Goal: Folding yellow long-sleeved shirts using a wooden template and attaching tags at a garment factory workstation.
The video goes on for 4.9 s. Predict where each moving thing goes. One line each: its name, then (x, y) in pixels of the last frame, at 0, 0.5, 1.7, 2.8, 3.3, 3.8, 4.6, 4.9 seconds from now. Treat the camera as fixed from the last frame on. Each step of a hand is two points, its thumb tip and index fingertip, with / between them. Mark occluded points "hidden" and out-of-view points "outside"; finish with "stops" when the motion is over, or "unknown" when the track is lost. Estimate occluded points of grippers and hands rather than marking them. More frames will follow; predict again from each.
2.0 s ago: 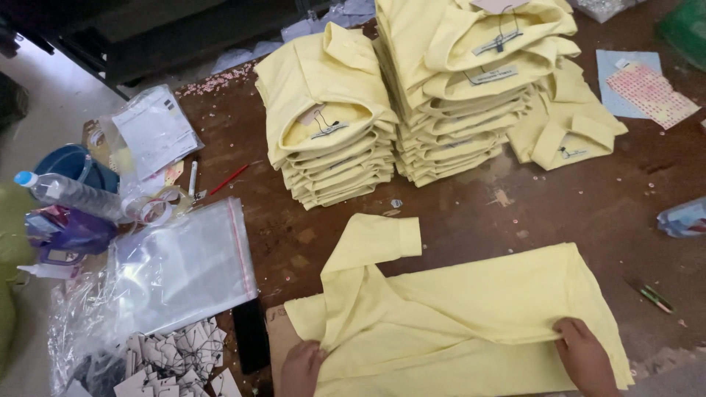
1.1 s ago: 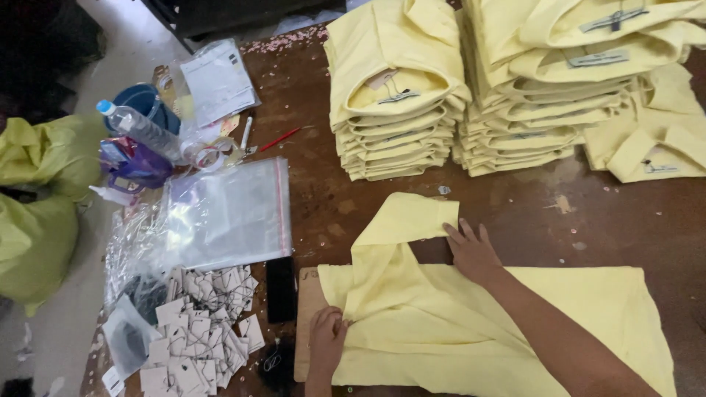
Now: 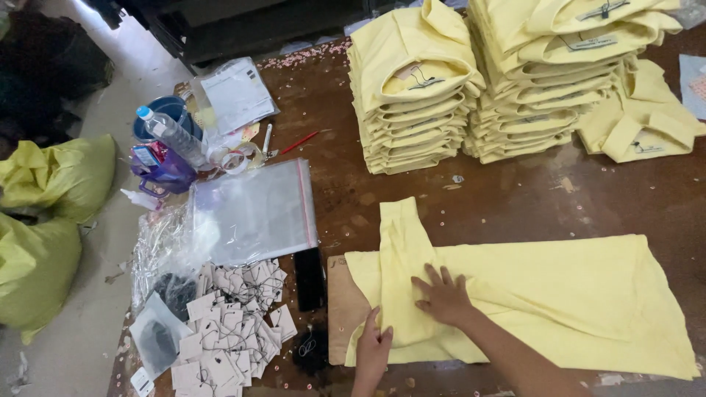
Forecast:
yellow long-sleeved collared shirt: (507, 303) (502, 304) (491, 308) (457, 301) (420, 296) (398, 306) (463, 302) (457, 307)
wooden folding template board: (343, 307) (343, 307) (343, 307) (343, 307) (343, 307) (343, 307) (525, 353) (514, 369)
left hand: (390, 327)/(378, 306) (462, 312)/(454, 291) (689, 366)/(676, 334) (635, 360)/(583, 339) (444, 352)/(443, 336) (348, 365)/(347, 370) (445, 384)/(441, 379) (456, 387)/(454, 374)
right hand: (417, 295)/(415, 275) (465, 276)/(459, 254) (637, 267)/(634, 248) (594, 310)/(565, 304) (415, 303)/(415, 300) (341, 278)/(340, 270) (508, 270)/(492, 261) (504, 306)/(492, 306)

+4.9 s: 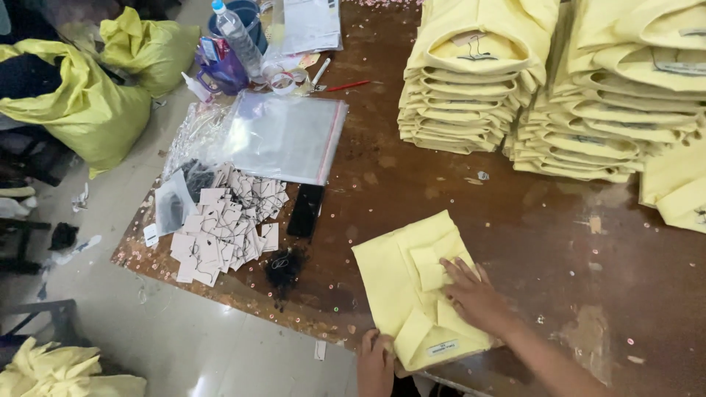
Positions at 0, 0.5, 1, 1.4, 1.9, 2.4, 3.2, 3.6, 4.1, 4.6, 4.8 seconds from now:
yellow long-sleeved collared shirt: (421, 289) (426, 282) (418, 270) (417, 268) (397, 261) (381, 239) (381, 239) (381, 239) (378, 241) (389, 235) (386, 236)
wooden folding template board: (447, 363) (452, 348) (486, 338) (592, 330) (585, 297) stops
pale hang tag with black string: (269, 236) (269, 236) (269, 236) (269, 236) (269, 236) (267, 233) (257, 234) (372, 300) (397, 316) (404, 310) (407, 308)
left hand: (384, 350)/(387, 340) (394, 328)/(393, 330) (377, 307)/(382, 318) (388, 312)/(374, 310) (354, 308)/(355, 310) (269, 236)/(263, 227) (258, 230)/(260, 233) (360, 292)/(368, 278) (372, 301)/(378, 287) (410, 289)/(409, 276) (404, 284)/(414, 274)
right hand: (456, 300)/(446, 297) (490, 329)/(508, 313) (517, 354)/(531, 339) (663, 367)/(682, 376) (379, 326)/(376, 297) (351, 293)/(346, 263) (360, 294)/(360, 267) (378, 302)/(375, 281) (460, 278)/(451, 283) (419, 299)/(417, 297) (415, 291)/(411, 295)

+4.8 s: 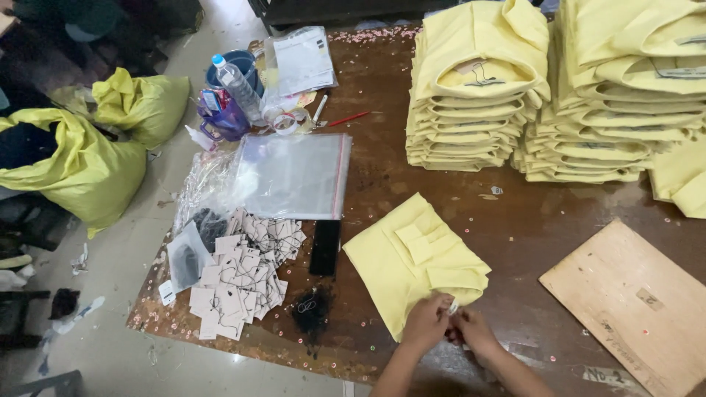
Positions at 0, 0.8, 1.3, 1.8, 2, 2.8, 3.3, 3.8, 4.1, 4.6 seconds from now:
pale hang tag with black string: (452, 336) (462, 325) (468, 344) hidden hidden hidden hidden (457, 326) (465, 335) (446, 305)
left hand: (444, 312)/(453, 300) (421, 287)/(425, 292) (426, 289)/(419, 274) (451, 309)/(451, 292) (450, 310)/(451, 291) (451, 311)/(455, 293) (456, 306)/(452, 288) (433, 313)/(429, 297) (426, 317)/(425, 300) (428, 311)/(430, 296)
right hand: (452, 316)/(448, 321) (453, 347)/(457, 347) (462, 331)/(462, 331) (456, 313)/(454, 313) (456, 312)/(453, 312) (456, 312)/(453, 313) (456, 312)/(452, 311) (453, 320)/(464, 315) (465, 338)/(463, 324) (458, 305)/(452, 299)

